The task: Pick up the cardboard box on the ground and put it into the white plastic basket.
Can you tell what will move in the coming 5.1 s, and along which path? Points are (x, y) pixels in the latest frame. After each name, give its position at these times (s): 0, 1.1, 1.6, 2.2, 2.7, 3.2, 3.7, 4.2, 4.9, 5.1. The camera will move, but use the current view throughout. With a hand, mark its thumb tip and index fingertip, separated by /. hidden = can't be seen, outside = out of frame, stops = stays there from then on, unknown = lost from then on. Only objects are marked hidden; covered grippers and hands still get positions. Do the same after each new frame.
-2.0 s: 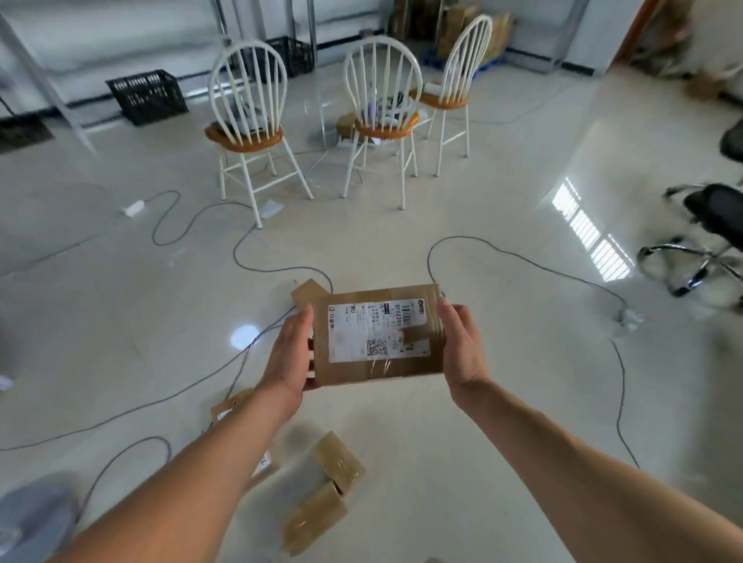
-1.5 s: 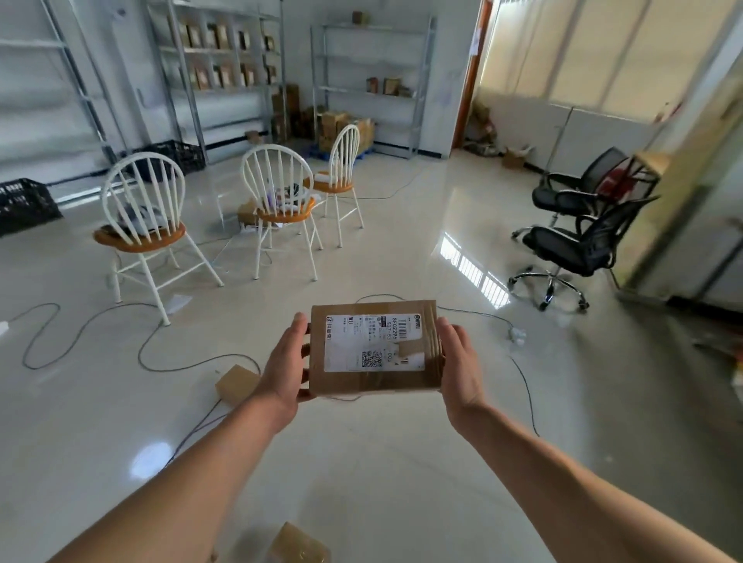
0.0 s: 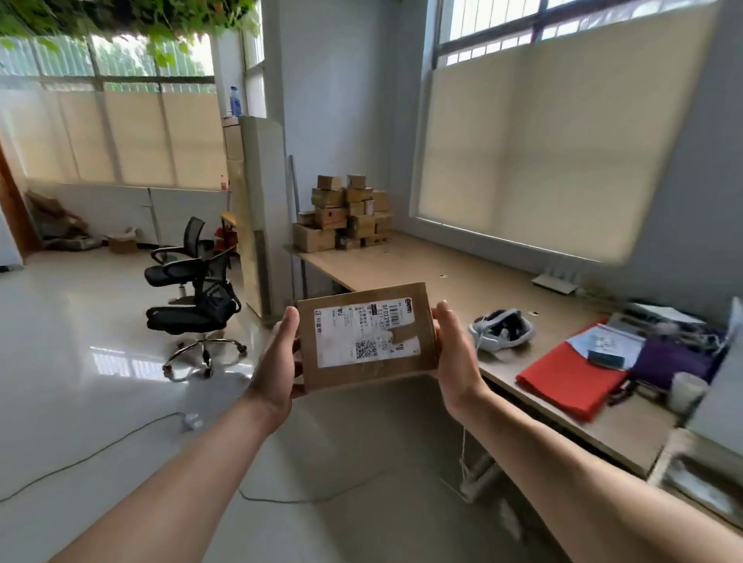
flat cardboard box with torn white label: (367, 337) outside outside outside outside outside outside outside outside outside
left hand: (290, 309)/(320, 316) (606, 336)/(623, 351) outside outside outside outside outside outside outside outside
right hand: (436, 297)/(412, 312) outside outside outside outside outside outside outside outside outside

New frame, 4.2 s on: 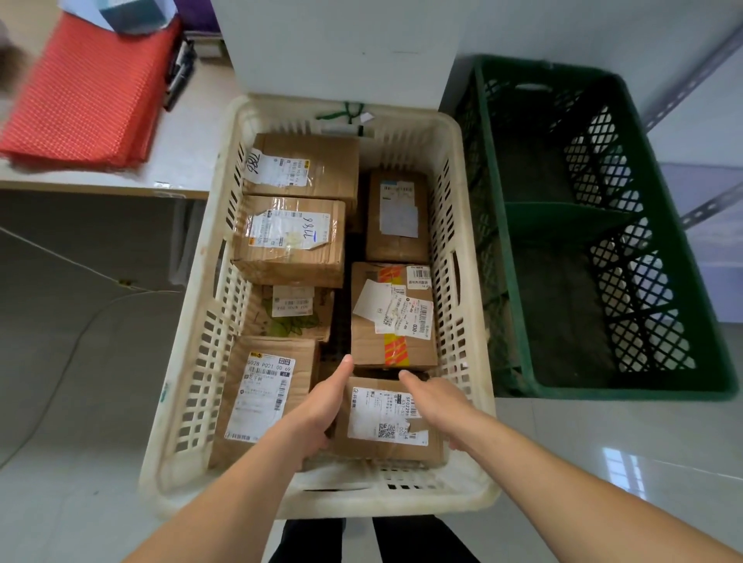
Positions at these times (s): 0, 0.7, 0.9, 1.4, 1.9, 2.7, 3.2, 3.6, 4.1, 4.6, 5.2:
left hand: (349, 353)/(343, 375) (265, 279)/(279, 288) (203, 269)/(245, 276) outside unknown
right hand: (405, 367)/(410, 391) (351, 262)/(361, 272) (303, 226)/(304, 249) (30, 242)/(93, 247) outside unknown

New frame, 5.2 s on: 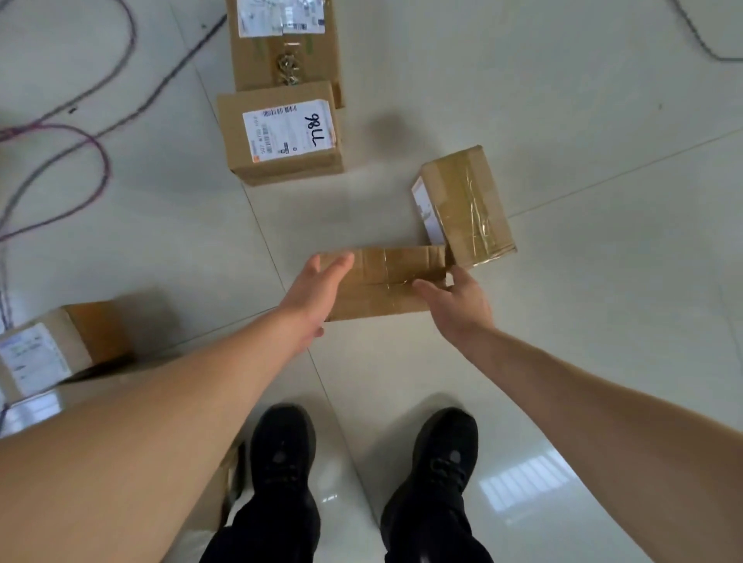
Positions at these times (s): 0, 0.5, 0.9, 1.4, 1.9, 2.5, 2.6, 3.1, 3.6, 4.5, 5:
cardboard box with label marked 1100: (381, 282) (363, 336) (367, 337) hidden hidden hidden hidden hidden hidden hidden hidden
left hand: (353, 243)/(326, 247) (313, 283)/(326, 304) (301, 278)/(322, 303) unknown
right hand: (417, 282)/(434, 276) (400, 343)/(422, 315) (423, 316)/(423, 314) unknown

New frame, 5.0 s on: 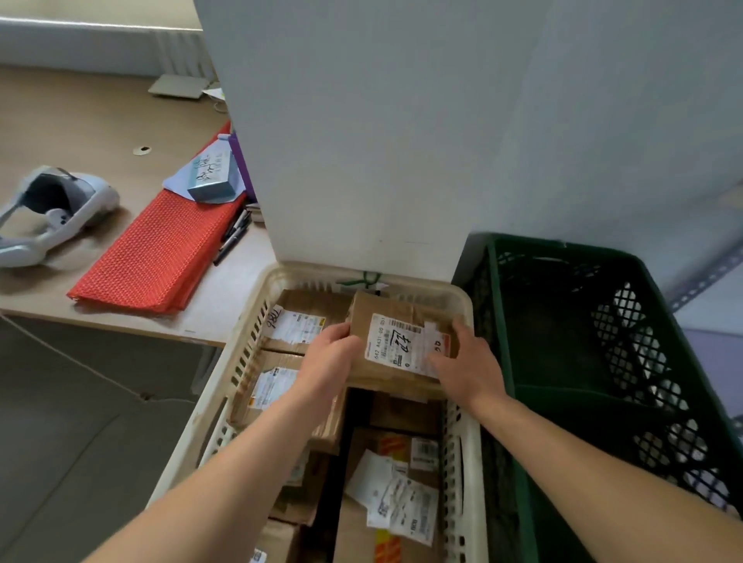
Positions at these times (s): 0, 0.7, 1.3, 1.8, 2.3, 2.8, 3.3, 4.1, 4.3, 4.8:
cardboard box with label marked 1100: (401, 346) (424, 346) (419, 346) (353, 445) (353, 445) hidden hidden hidden hidden hidden
left hand: (365, 354)/(363, 334) (425, 394)/(391, 375) (408, 387)/(371, 370) (297, 392)/(264, 324) outside unknown
right hand: (429, 350)/(455, 314) (410, 320)/(403, 292) (414, 373)/(412, 339) (323, 369)/(348, 297) outside/(23, 309) unknown

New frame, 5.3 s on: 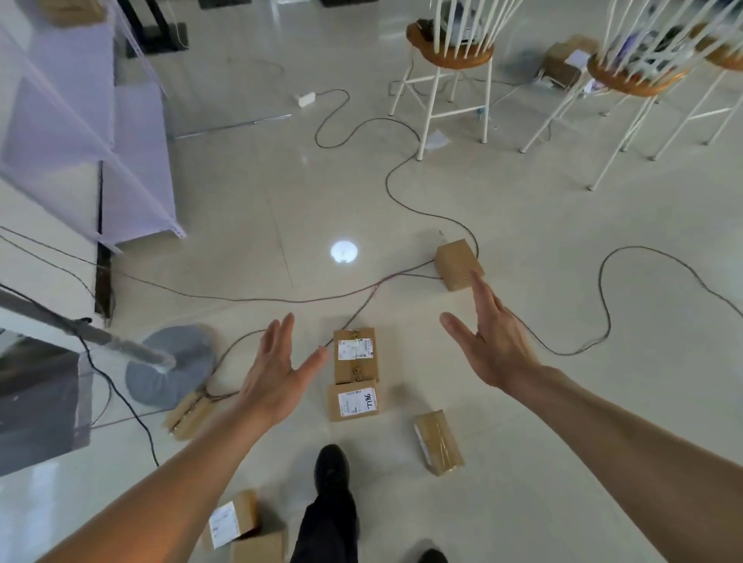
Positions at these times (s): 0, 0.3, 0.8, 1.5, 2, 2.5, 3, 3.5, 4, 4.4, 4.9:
small taped cardboard box with orange-edged label: (438, 441) (438, 441) (438, 441) (414, 431) (420, 420) (510, 331) outside hidden hidden hidden hidden
left hand: (324, 346)/(289, 308) (347, 334)/(320, 311) (421, 404)/(409, 384) (408, 397)/(396, 386) (413, 399)/(415, 402) (498, 298)/(489, 319) outside unknown
right hand: (446, 314)/(471, 266) (419, 314)/(445, 291) (453, 419)/(476, 416) (452, 416)/(462, 423) (449, 420)/(444, 424) (570, 323)/(550, 322) outside unknown

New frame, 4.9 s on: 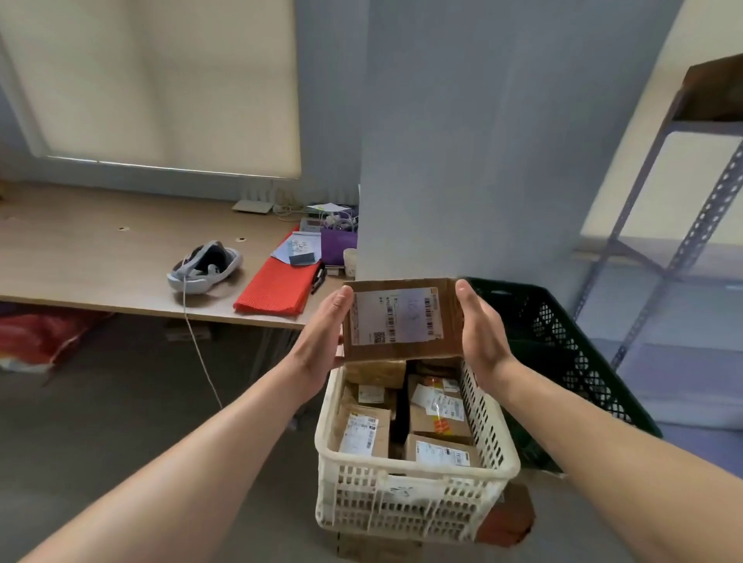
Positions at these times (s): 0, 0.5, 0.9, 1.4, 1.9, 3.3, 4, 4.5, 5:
small taped cardboard box with orange-edged label: (402, 319) (443, 313) (447, 335) (442, 344) (437, 363) (438, 330) hidden hidden hidden
left hand: (348, 287)/(366, 291) (409, 294)/(420, 306) (423, 317)/(431, 329) (425, 326)/(428, 339) (424, 374)/(426, 365) (388, 311)/(359, 284) (153, 515)/outside unknown
right hand: (462, 274)/(432, 288) (460, 292)/(461, 300) (459, 324)/(459, 325) (444, 355)/(448, 341) (451, 380)/(444, 373) (391, 294)/(401, 267) (188, 441)/(163, 368) unknown

